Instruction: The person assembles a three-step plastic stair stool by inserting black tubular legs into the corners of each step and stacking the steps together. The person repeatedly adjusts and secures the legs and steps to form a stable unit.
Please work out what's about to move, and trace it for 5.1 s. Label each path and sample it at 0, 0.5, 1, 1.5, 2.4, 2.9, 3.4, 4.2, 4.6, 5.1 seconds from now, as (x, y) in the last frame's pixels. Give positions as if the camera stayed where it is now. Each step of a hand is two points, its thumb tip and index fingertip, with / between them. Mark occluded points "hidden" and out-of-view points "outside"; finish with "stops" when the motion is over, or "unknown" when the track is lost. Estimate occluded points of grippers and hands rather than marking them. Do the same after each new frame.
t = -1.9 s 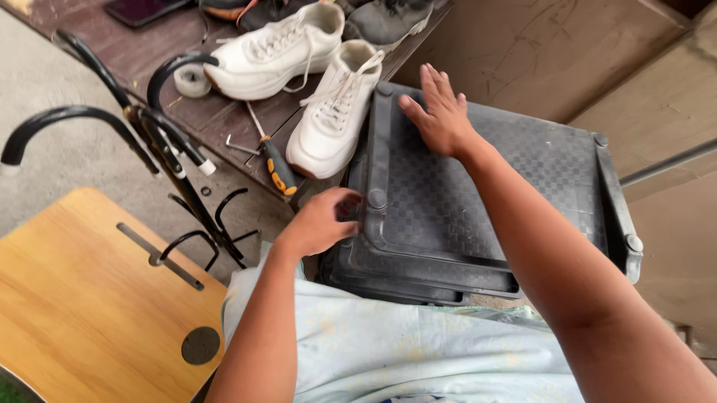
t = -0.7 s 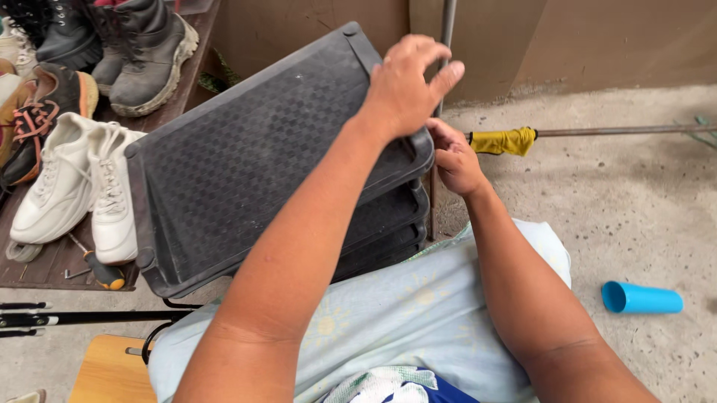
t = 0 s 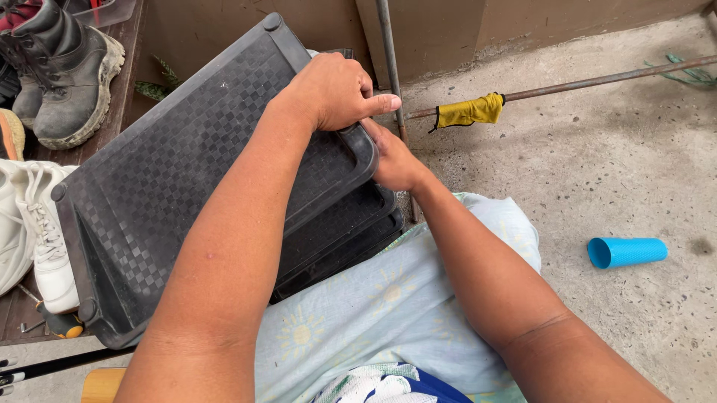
dark gray checkered plastic tray: (213, 179) (220, 177) (220, 174) (210, 178) (225, 185) (214, 188) (216, 218) (212, 165) (214, 157) (212, 178)
left hand: (399, 101)/(359, 110) (400, 90)/(362, 105) (388, 85)/(362, 100) (379, 96)/(348, 100) (409, 58)/(387, 56) (352, 30)/(330, 16) unknown
right hand: (347, 159)/(342, 124) (344, 150)/(352, 122) (349, 155)/(346, 130) (339, 156)/(350, 114) (349, 162)/(352, 142) (358, 163)/(343, 133) (328, 122)/(317, 99) (396, 70)/(365, 86) (403, 80)/(355, 97) (409, 93)/(349, 117)

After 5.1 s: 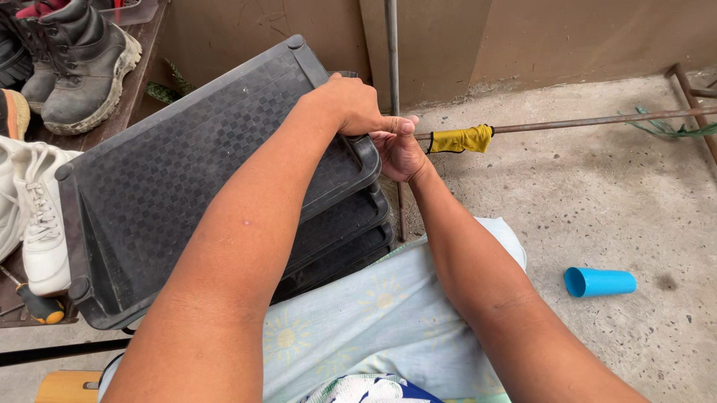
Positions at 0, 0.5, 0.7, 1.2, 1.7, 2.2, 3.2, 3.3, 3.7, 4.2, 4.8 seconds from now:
dark gray checkered plastic tray: (218, 179) (211, 177) (203, 181) (197, 182) (207, 186) (210, 184) (209, 155) (210, 160) (200, 177) (197, 172) (179, 183)
left hand: (411, 129)/(355, 127) (396, 135)/(354, 128) (388, 132)/(348, 132) (379, 169)/(349, 148) (374, 160)/(349, 147) (371, 132)/(356, 127) (158, 261)/(124, 258) (145, 250)/(121, 251) (126, 253)/(104, 259) (148, 251)/(148, 249) (123, 263)/(119, 268)
right hand: (414, 122)/(355, 137) (351, 151)/(353, 136) (355, 141)/(346, 139) (333, 170)/(345, 151) (335, 165)/(343, 151) (339, 170)/(341, 151) (67, 300)/(40, 287) (69, 301)/(70, 283) (70, 292)/(81, 274) (72, 291)/(88, 275) (52, 306)/(61, 295)

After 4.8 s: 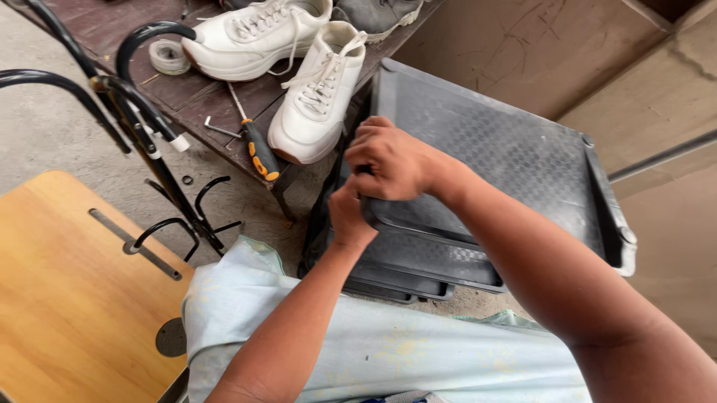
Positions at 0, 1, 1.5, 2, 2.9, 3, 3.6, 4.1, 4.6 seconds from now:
dark gray checkered plastic tray: (495, 174) (438, 143) (487, 174) (488, 174) (696, 219) (657, 221) (618, 245) (635, 248) (601, 224)
black plastic tube leg with collar: hidden hidden (402, 122) (376, 116) stops
left hand: (391, 187)/(372, 184) (410, 136)/(402, 122) (430, 132)/(415, 132) (388, 110)/(397, 90) (627, 175)/(623, 143) (641, 169)/(631, 138) (588, 175)/(563, 168) (597, 173)/(571, 170) (624, 120)/(614, 120)
right hand: (362, 186)/(369, 182) (418, 171)/(413, 156) (419, 111)/(424, 111) (401, 85)/(410, 89) (612, 184)/(607, 173) (590, 179)/(591, 167) (530, 175)/(524, 171) (538, 168)/(530, 168) (567, 179)/(571, 162)

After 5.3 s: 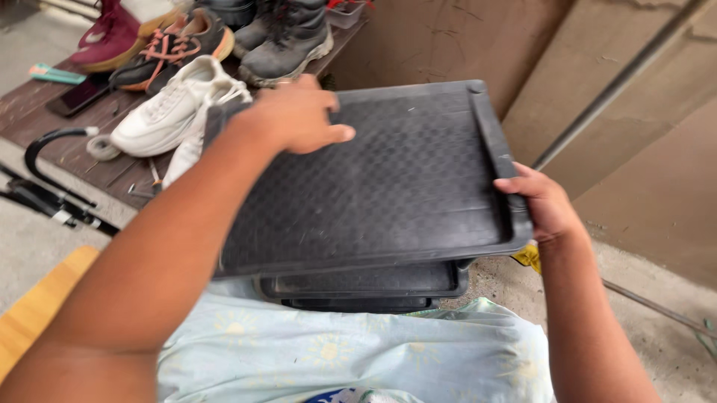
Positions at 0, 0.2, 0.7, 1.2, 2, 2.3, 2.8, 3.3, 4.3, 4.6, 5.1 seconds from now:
dark gray checkered plastic tray: (367, 179) (347, 103) (207, 24) (189, 44) (231, 103) stops
black plastic tube leg: (236, 255) (236, 255) (245, 251) (252, 247) (253, 237) (249, 238) (259, 206) (281, 205) (281, 215) (275, 216) (282, 212)
black plastic tube leg with collar: (204, 162) (204, 162) (204, 162) (204, 162) (204, 162) (204, 162) (204, 162) (204, 162) (225, 148) (244, 148) (222, 146)
left hand: (352, 132)/(334, 106) (250, 113)/(227, 85) (258, 211)/(250, 205) (273, 239)/(269, 240) (285, 239)/(277, 228) (295, 252)/(279, 228) (288, 259)/(273, 222) (280, 229)/(271, 223) (284, 228)/(270, 232) (282, 227)/(269, 234) (279, 225)/(269, 228)
right hand: (502, 183)/(486, 165) (496, 129)/(486, 131) (262, 43)/(268, 47) (241, 58)/(248, 70) (235, 209)/(251, 218) (237, 228)/(244, 229) (254, 202)/(256, 192) (278, 166)/(282, 152) (259, 156)/(264, 151) (261, 151)/(266, 152) (266, 167)/(259, 150)

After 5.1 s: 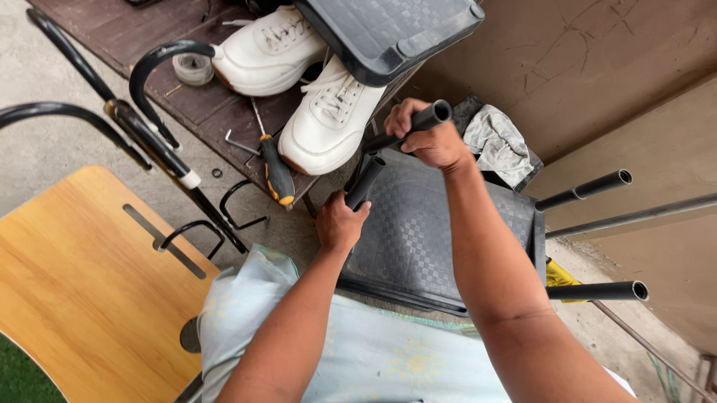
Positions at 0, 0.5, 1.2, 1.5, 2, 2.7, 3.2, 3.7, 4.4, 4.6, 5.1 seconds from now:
black plastic tube leg: (363, 185) (390, 134) (298, 59) (253, 22) (180, 120) hidden hidden (328, 134) stops
black plastic tube leg with collar: (409, 127) (423, 165) outside outside outside (372, 45) stops
black plastic tube leg: (596, 292) (596, 292) (596, 292) (596, 292) (596, 292) (596, 292) (596, 292) (596, 292) (630, 276) (587, 237) (474, 173)
left hand: (366, 204)/(349, 201) (424, 168)/(401, 154) outside outside (236, 28)/(198, 10) (316, 78)/(277, 56) (458, 149)/(435, 101) (544, 300)/(560, 256) (558, 314)/(552, 267) (540, 269)/(524, 234) (450, 206)/(433, 194)
right hand: (404, 149)/(407, 128) (421, 132)/(431, 97) outside (362, 42)/(366, 18) (367, 48)/(370, 15) (389, 71)/(397, 33) (500, 163)/(520, 127) (613, 283)/(659, 280) (613, 274)/(615, 271) (594, 217)/(593, 207) (588, 177)/(615, 188)

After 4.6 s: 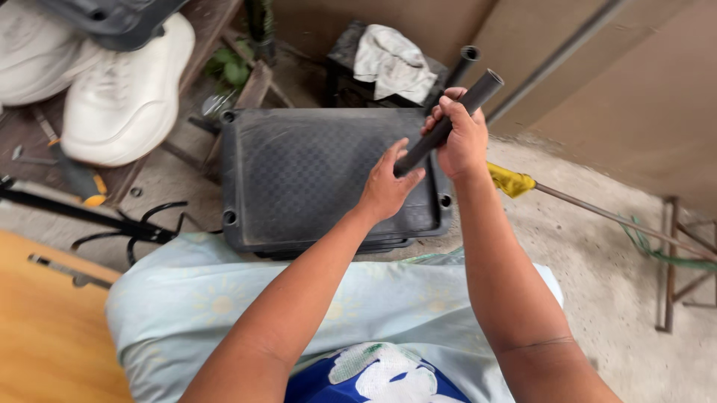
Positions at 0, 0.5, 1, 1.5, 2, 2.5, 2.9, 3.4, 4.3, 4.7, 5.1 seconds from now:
black plastic tube leg: (215, 119) (215, 119) (215, 119) (215, 119) (215, 119) (215, 119) hidden hidden hidden (223, 128) (250, 64)
black plastic tube leg: (448, 123) (337, 99) (374, 107) (373, 104) (399, 103) (321, 52) (300, 37) (360, 22) (348, 4) (352, 89) (265, 46)
black plastic tube leg with collar: (454, 78) (467, 78) (462, 80) (467, 82) (521, 102) (377, 67) (318, 53) (353, 40) (339, 11) (332, 124) (288, 53)
left hand: (422, 174)/(405, 146) (327, 144)/(312, 139) (362, 147)/(347, 146) (361, 144)/(346, 143) (380, 142)/(365, 131) (348, 100)/(342, 106) (304, 109)/(293, 85) (238, 120)/(232, 121) (208, 110)/(199, 107) (232, 123)/(229, 121) (282, 126)/(263, 106)
right hand: (441, 100)/(444, 91) (458, 63)/(491, 64) (457, 77)/(461, 77) (444, 84)/(452, 91) (507, 103)/(513, 110) (366, 81)/(366, 82) (296, 80)/(300, 82) (355, 62)/(354, 57) (351, 38)/(340, 35) (333, 114)/(332, 113) (281, 108)/(281, 64)

